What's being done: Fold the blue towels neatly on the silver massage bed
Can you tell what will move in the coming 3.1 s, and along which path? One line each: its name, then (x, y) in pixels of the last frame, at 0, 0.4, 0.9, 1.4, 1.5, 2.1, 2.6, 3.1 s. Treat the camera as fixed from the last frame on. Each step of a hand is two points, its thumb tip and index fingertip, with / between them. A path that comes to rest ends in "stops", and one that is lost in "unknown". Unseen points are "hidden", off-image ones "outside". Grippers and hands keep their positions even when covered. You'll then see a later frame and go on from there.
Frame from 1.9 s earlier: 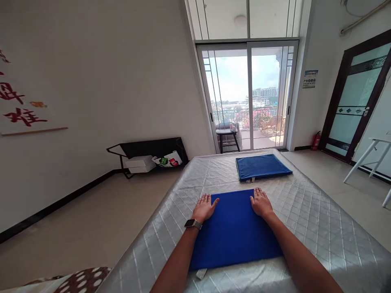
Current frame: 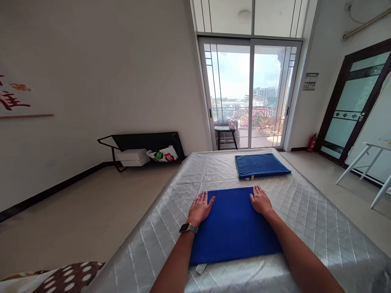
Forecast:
left hand: (213, 197)/(205, 192) (236, 200)/(232, 193) (231, 198)/(226, 191) (214, 198)/(206, 192) (214, 198)/(206, 192) (215, 198)/(206, 192) (241, 210)/(238, 199) (225, 225)/(221, 211)
right hand: (250, 193)/(253, 185) (250, 193)/(253, 186) (249, 193)/(253, 186) (251, 193)/(254, 185) (251, 193)/(254, 185) (254, 214)/(258, 202) stops

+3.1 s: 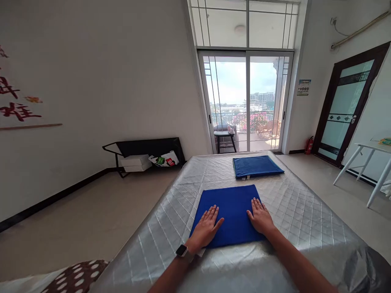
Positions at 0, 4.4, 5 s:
left hand: (222, 220)/(219, 209) (206, 227)/(205, 214) (230, 226)/(231, 212)
right hand: (247, 210)/(251, 199) (317, 240)/(310, 232) (254, 225)/(255, 212)

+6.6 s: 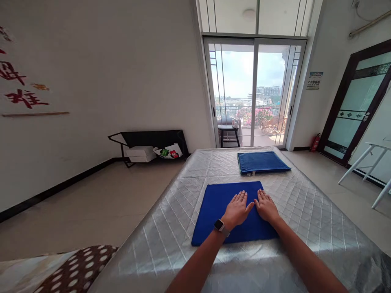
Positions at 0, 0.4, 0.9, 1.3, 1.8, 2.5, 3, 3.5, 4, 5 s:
left hand: (251, 203)/(246, 193) (245, 197)/(241, 190) (218, 195)/(210, 189) (216, 195)/(209, 189) (256, 196)/(256, 187) (217, 189)/(211, 184) (219, 188)/(213, 184) (215, 187)/(212, 184) (211, 230)/(210, 231) (204, 242)/(203, 241)
right hand: (255, 199)/(257, 190) (255, 199)/(257, 190) (254, 192)/(256, 185) (252, 188)/(255, 181) (253, 190)/(254, 182) (252, 188)/(255, 181) (257, 191)/(254, 185) (282, 240)/(275, 239) (281, 238)/(274, 238) (276, 219)/(274, 223)

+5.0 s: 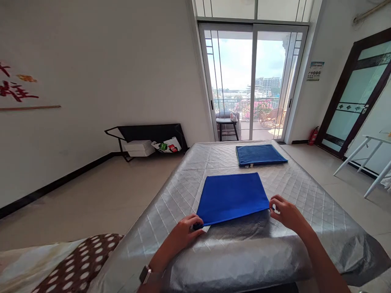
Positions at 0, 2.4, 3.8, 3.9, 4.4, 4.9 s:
bright blue towel: (233, 197) (258, 208) (257, 154) stops
left hand: (205, 227)/(203, 227) (207, 188)/(209, 183) (240, 164)/(242, 164) (239, 165)/(242, 166) (239, 161)/(237, 163) (241, 164)/(236, 165)
right hand: (272, 207)/(270, 210) (328, 187)/(323, 177) (282, 160)/(279, 160) (283, 163)/(279, 162) (280, 159)/(280, 160) (278, 159)/(281, 160)

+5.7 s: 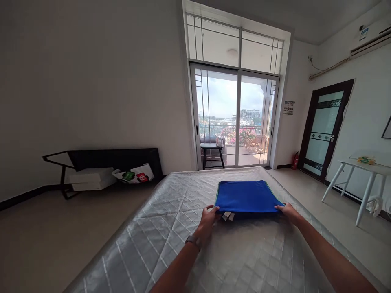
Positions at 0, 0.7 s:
bright blue towel: (247, 197) (218, 240)
stack of folded blue and green towels: (247, 201) (216, 260)
left hand: (218, 205)/(213, 204) (166, 276)/(157, 271)
right hand: (270, 202)/(274, 200) (256, 242)/(262, 241)

